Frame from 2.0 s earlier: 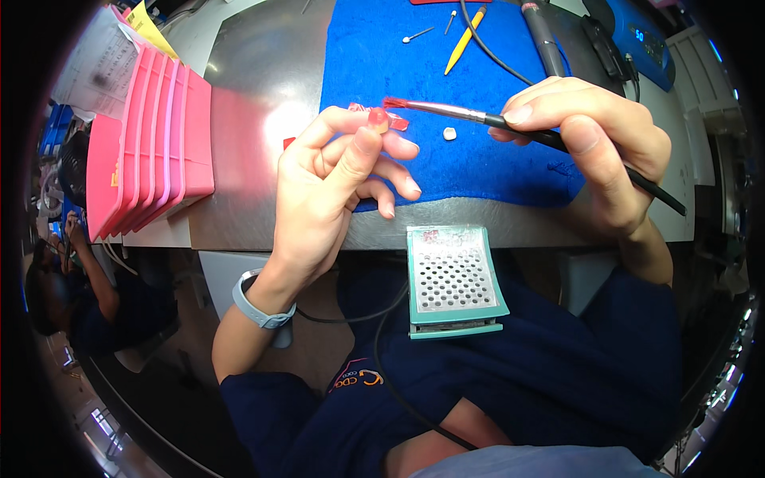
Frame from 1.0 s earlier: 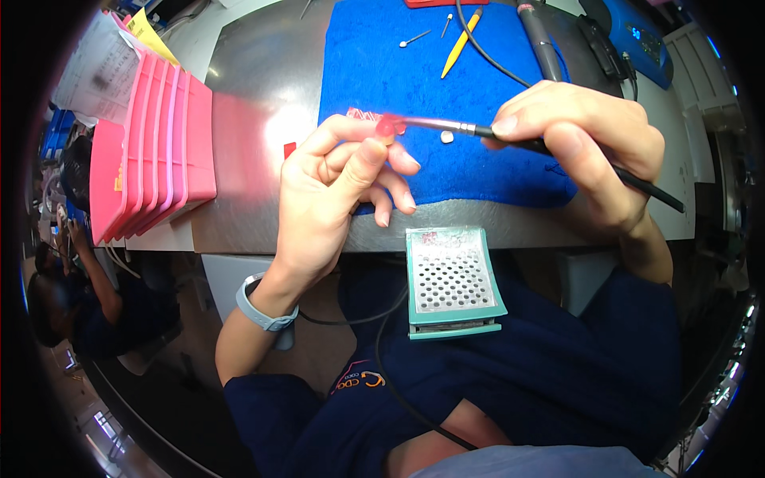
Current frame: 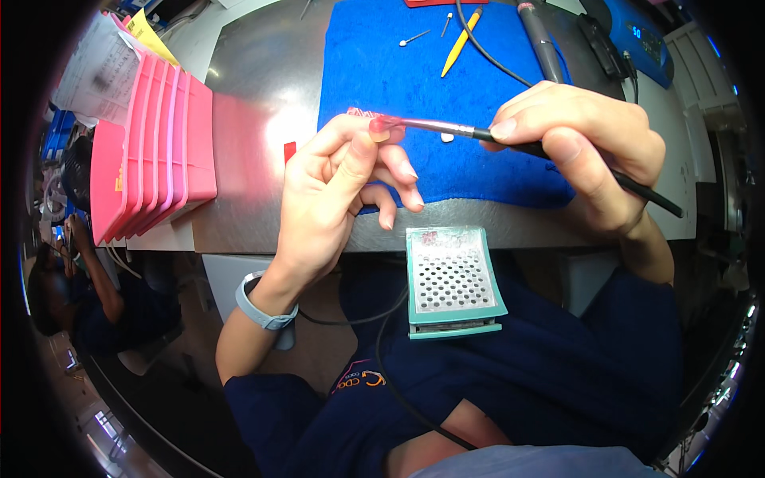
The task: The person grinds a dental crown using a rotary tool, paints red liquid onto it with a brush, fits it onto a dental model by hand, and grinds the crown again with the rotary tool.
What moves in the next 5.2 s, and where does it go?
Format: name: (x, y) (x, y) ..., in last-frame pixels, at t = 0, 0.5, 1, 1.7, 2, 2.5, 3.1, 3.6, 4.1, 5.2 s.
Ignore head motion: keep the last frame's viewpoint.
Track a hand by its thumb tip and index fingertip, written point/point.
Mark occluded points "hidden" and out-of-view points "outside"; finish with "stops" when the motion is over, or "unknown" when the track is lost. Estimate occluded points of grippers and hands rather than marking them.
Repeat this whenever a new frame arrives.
black-handled brush with red tip: (531, 146) (528, 156) (545, 127) (543, 134) (536, 138) (536, 154) (539, 149) (596, 12) outside hidden
small red-tipped tooth die: (379, 130) (380, 132) (387, 126) (386, 127) (389, 128) (391, 133) (392, 131) (373, 121) (369, 114) (389, 132)
left hand: (355, 132)/(395, 131) (356, 135)/(395, 133) (368, 136)/(386, 120) (382, 144)/(370, 121) (385, 147)/(373, 126) (387, 150)/(375, 135) (387, 149)/(375, 134) (371, 138)/(361, 125) (370, 131)/(363, 122) (383, 149)/(376, 136)
right hand: (561, 142)/(509, 126) (556, 152)/(509, 135) (574, 114)/(518, 109) (563, 123)/(516, 119) (549, 141)/(512, 125) (543, 149)/(510, 139) (544, 146)/(515, 134) (592, 6)/outside outside (446, 132)/(428, 118)

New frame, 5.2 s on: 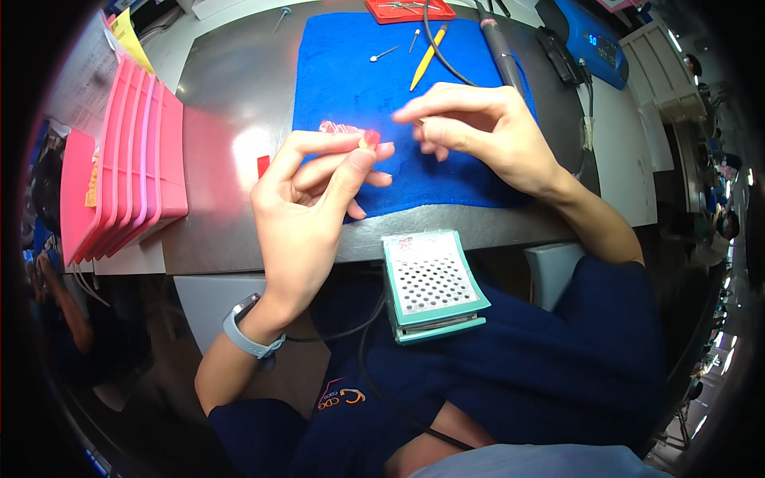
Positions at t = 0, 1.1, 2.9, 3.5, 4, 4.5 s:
small red-tipped tooth die: (368, 141) (396, 162) (409, 183) (399, 165) (400, 170) (391, 167)
white dental crown: hidden (405, 158) (403, 176) (394, 161) (397, 162) (388, 159)
left hand: (364, 157)/(355, 145) (391, 180)/(382, 164) (395, 192)/(405, 145) (393, 181)/(400, 136) (389, 180)/(393, 135) (385, 173)/(390, 134)
right hand: (422, 140)/(404, 128) (420, 169)/(413, 152) (413, 185)/(389, 177) (408, 169)/(389, 170) (404, 184)/(395, 165) (399, 181)/(385, 163)

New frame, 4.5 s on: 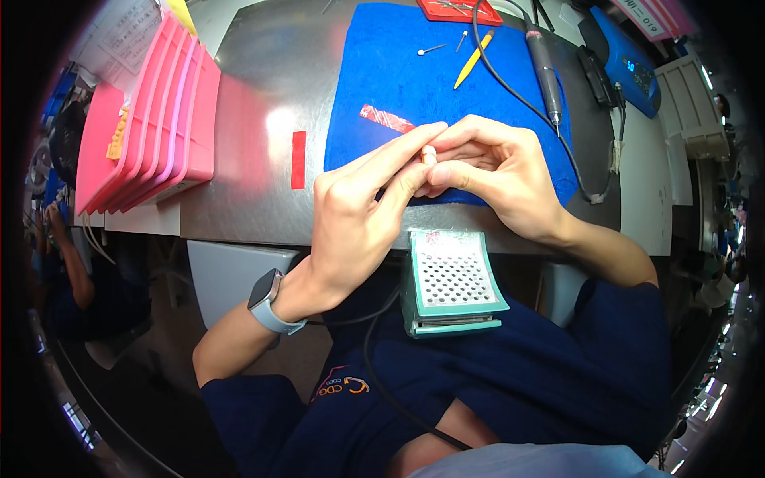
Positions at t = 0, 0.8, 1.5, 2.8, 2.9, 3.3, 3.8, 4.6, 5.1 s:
small red-tipped tooth die: (429, 159) (444, 171) (447, 171) hidden hidden hidden hidden hidden hidden
white dental crown: (428, 151) (443, 166) (445, 162) (438, 171) (435, 169) (438, 171) (439, 167) stops
left hand: (422, 164)/(431, 127) (441, 192)/(441, 148) (443, 189)/(449, 138) (449, 199)/(451, 135) (449, 196)/(452, 132) (450, 198)/(451, 134) (448, 194)/(450, 130) stops
right hand: (436, 174)/(424, 154) (450, 173)/(436, 171) (445, 175)/(428, 171) (440, 179)/(429, 169) (438, 179)/(429, 169) (440, 180)/(433, 173) (443, 177)/(433, 163) stops

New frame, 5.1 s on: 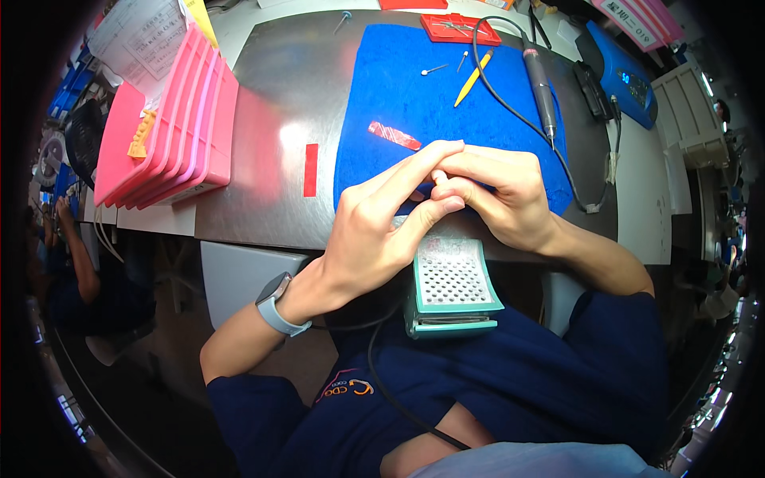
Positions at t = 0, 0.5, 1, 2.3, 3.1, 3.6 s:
white dental crown: (439, 176) (437, 176) (448, 159) (450, 180) (452, 169) (462, 168)
right hand: (442, 187)/(436, 175) (439, 188)/(433, 174) (448, 172)/(442, 159) (450, 192)/(448, 176) (448, 189)/(444, 171) (452, 185)/(456, 162)

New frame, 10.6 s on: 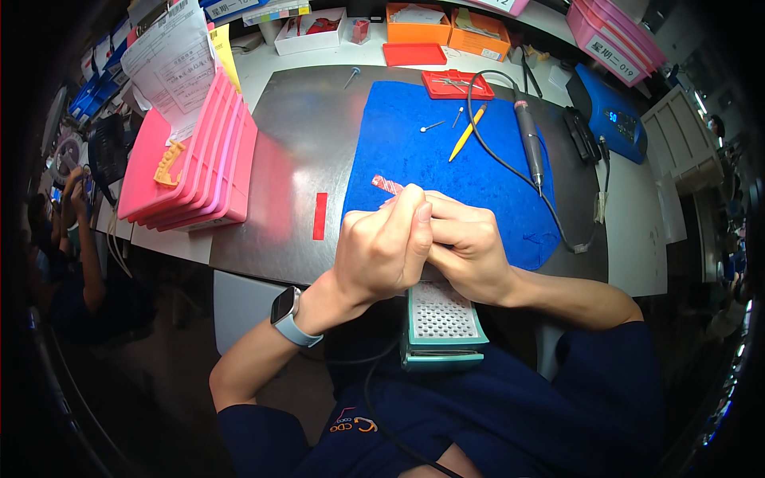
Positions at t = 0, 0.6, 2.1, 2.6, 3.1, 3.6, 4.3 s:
small red-tipped tooth die: hidden (433, 195) (426, 217) (421, 203) (415, 212) hidden hidden
white dental crown: hidden (436, 187) (434, 215) (455, 178) (438, 205) (415, 206) (430, 218)
grey corded rotary handpiece: (528, 142) (528, 142) (528, 142) (528, 142) (528, 142) (528, 142) (518, 177)
right hand: (407, 243)/(402, 230) (429, 209)/(429, 185) (437, 224)/(434, 208) (456, 182)/(438, 181) (442, 198)/(421, 210) (480, 138)/(497, 143) (539, 147)/(484, 146)

